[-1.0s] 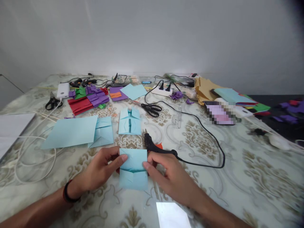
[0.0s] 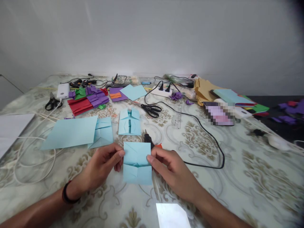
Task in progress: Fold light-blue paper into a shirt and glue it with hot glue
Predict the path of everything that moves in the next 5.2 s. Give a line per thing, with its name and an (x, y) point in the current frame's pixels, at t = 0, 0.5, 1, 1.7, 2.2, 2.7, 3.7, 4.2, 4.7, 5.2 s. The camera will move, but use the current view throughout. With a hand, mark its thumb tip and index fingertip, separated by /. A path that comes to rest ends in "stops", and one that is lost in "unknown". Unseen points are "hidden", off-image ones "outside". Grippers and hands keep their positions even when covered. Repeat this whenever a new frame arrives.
small folded light-blue paper: (138, 163) (135, 165) (136, 170) (136, 166) (136, 161) (131, 169) (132, 180) (135, 171) (121, 145) (112, 138)
large folded light-blue paper: (103, 132) (103, 132) (103, 132) (104, 134) (115, 154) (111, 172) (107, 161) (107, 161) (107, 161) (125, 178)
black hot glue gun: (150, 142) (150, 142) (150, 142) (150, 142) (150, 142) (150, 142) (150, 142) (160, 147) (167, 141) (158, 148)
left hand: (125, 151)/(121, 164) (124, 150)/(122, 160) (118, 145)/(121, 137) (115, 144)/(113, 132) (108, 147)/(118, 137) (118, 157)/(128, 149) (129, 202)/(141, 169) (131, 190)/(141, 161) (124, 153)/(122, 133) (126, 170)/(125, 156)
right hand: (147, 155)/(157, 168) (144, 159)/(155, 173) (142, 164)/(154, 175) (145, 164)/(142, 157) (150, 156)/(143, 160) (143, 161)/(136, 165) (167, 162)/(161, 149) (163, 154)/(156, 146) (169, 149)/(163, 143) (154, 155)/(161, 159)

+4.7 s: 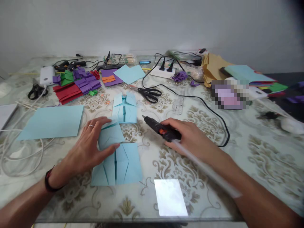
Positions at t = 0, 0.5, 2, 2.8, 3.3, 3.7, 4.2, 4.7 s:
small folded light-blue paper: (111, 136) (100, 128) stops
large folded light-blue paper: (117, 165) (118, 168) (123, 175) (125, 182) (125, 182) (125, 181) (123, 178) (123, 177)
black hot glue gun: (163, 130) (150, 143) (153, 167) (141, 166) (141, 167) (141, 166) (146, 162) (152, 157)
left hand: (116, 143)/(113, 122) (120, 160)/(118, 146) (120, 154)/(125, 145) (121, 164)/(130, 153) (121, 163)/(128, 151) (121, 163)/(128, 151) (121, 161)/(128, 149) (120, 158)/(127, 148)
right hand: (166, 137)/(160, 130) (149, 145)/(157, 148) (149, 160)/(157, 164) (151, 163)/(158, 167) (149, 164)/(159, 168) (148, 163)/(161, 167) (151, 159)/(164, 163) (156, 154)/(168, 158)

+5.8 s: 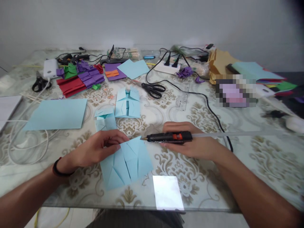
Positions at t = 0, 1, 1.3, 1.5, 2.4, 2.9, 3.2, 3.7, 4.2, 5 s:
large folded light-blue paper: (126, 163) (124, 160) (123, 157) (122, 153) (121, 151) (124, 161) (125, 165) (126, 168) (123, 164) (119, 155)
black hot glue gun: (170, 137) (170, 138) (169, 140) (169, 141) (169, 145) (164, 154) (161, 154) (158, 156) (159, 159) (158, 162)
left hand: (122, 146)/(129, 144) (121, 142)/(128, 137) (120, 140)/(126, 135) (119, 138)/(123, 132) (118, 135)/(122, 130) (121, 142)/(126, 135) (123, 147)/(129, 139) (124, 151)/(131, 141) (122, 147)/(129, 138) (118, 139)/(123, 131)
right hand: (162, 141)/(175, 144) (163, 145)/(173, 146) (163, 146)/(177, 147) (164, 147)/(177, 147) (171, 153)/(176, 152) (157, 154)/(162, 158) (152, 154)/(161, 158) (151, 155)/(160, 158) (151, 159)/(161, 160) (154, 163)/(163, 164)

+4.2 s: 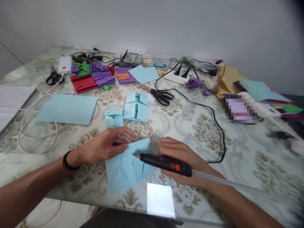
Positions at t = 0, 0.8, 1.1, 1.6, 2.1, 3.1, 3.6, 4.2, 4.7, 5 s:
large folded light-blue paper: (130, 164) (127, 155) (126, 151) (124, 147) (125, 147) (123, 144) (125, 148) (125, 149) (125, 153) (126, 153)
black hot glue gun: (166, 164) (165, 167) (166, 168) (169, 165) (169, 165) (185, 153) (173, 164) (173, 165) (175, 160) (177, 154)
left hand: (130, 147)/(136, 140) (127, 139)/(132, 132) (125, 135)/(130, 129) (125, 131)/(127, 123) (124, 130)/(126, 122) (122, 126)/(124, 119) (125, 130)/(127, 124) (125, 132)/(128, 125) (126, 134)/(129, 127) (126, 135)/(130, 128)
right hand: (158, 163)/(168, 165) (160, 168)/(170, 169) (160, 168)/(171, 170) (162, 164)/(169, 169) (163, 166)/(172, 169) (176, 151)/(191, 160) (168, 166)/(177, 168) (166, 165)/(177, 170) (167, 159)/(176, 163) (169, 154)/(183, 159)

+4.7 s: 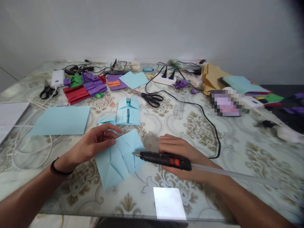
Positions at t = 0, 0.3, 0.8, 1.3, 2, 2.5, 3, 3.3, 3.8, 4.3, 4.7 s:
small folded light-blue paper: (107, 119) (107, 119) (107, 119) (107, 119) (107, 119) (107, 119) (107, 119) (107, 119) (106, 127) (107, 126) (106, 130)
large folded light-blue paper: (120, 158) (121, 159) (123, 167) (119, 162) (120, 158) (123, 166) (125, 171) (126, 168) stops
black hot glue gun: (166, 160) (167, 154) (163, 156) (160, 164) (167, 154) (166, 154) (162, 145) (160, 143) (171, 126) stops
left hand: (118, 140)/(121, 133) (118, 141)/(122, 134) (121, 147)/(126, 141) (119, 142)/(123, 135) (116, 139)/(120, 132) (121, 147)/(126, 140) (122, 146)/(125, 136) (122, 148)/(126, 139) (109, 128)/(109, 121) (110, 134)/(108, 117) (108, 132)/(104, 120)
right hand: (159, 160)/(166, 164) (160, 155)/(172, 159) (157, 156)/(169, 161) (155, 165)/(165, 166) (161, 155)/(174, 159) (160, 154)/(175, 159) (160, 153)/(166, 155) (158, 154)/(160, 152) (172, 134)/(173, 130) (179, 135)/(175, 125) (178, 122)/(176, 122)

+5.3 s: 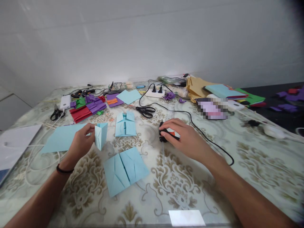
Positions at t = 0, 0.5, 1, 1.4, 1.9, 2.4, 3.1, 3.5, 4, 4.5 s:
small folded light-blue paper: (100, 135) (117, 154) (141, 149) (139, 140) (146, 145) (145, 151) (132, 163) stops
large folded light-blue paper: (125, 170) (125, 170) (125, 170) (125, 170) (125, 170) (125, 170) (124, 176) (124, 176) (122, 177) (121, 176)
left hand: (99, 131)/(98, 131) (115, 140)/(111, 142) (151, 141)/(140, 133) (143, 137)/(143, 127) (146, 149)/(149, 129) (123, 154)/(124, 136) (124, 175)/(124, 158) (124, 175)/(124, 155) (123, 174)/(124, 156) (121, 169)/(124, 156)
right hand: (163, 132)/(160, 132) (156, 139)/(151, 138) (154, 150)/(149, 133) (148, 153)/(144, 140) (149, 149)/(147, 143) (150, 151)/(151, 148) (139, 159)/(139, 161) (139, 159)/(137, 161) (138, 160)/(137, 161) (138, 160)/(134, 162)

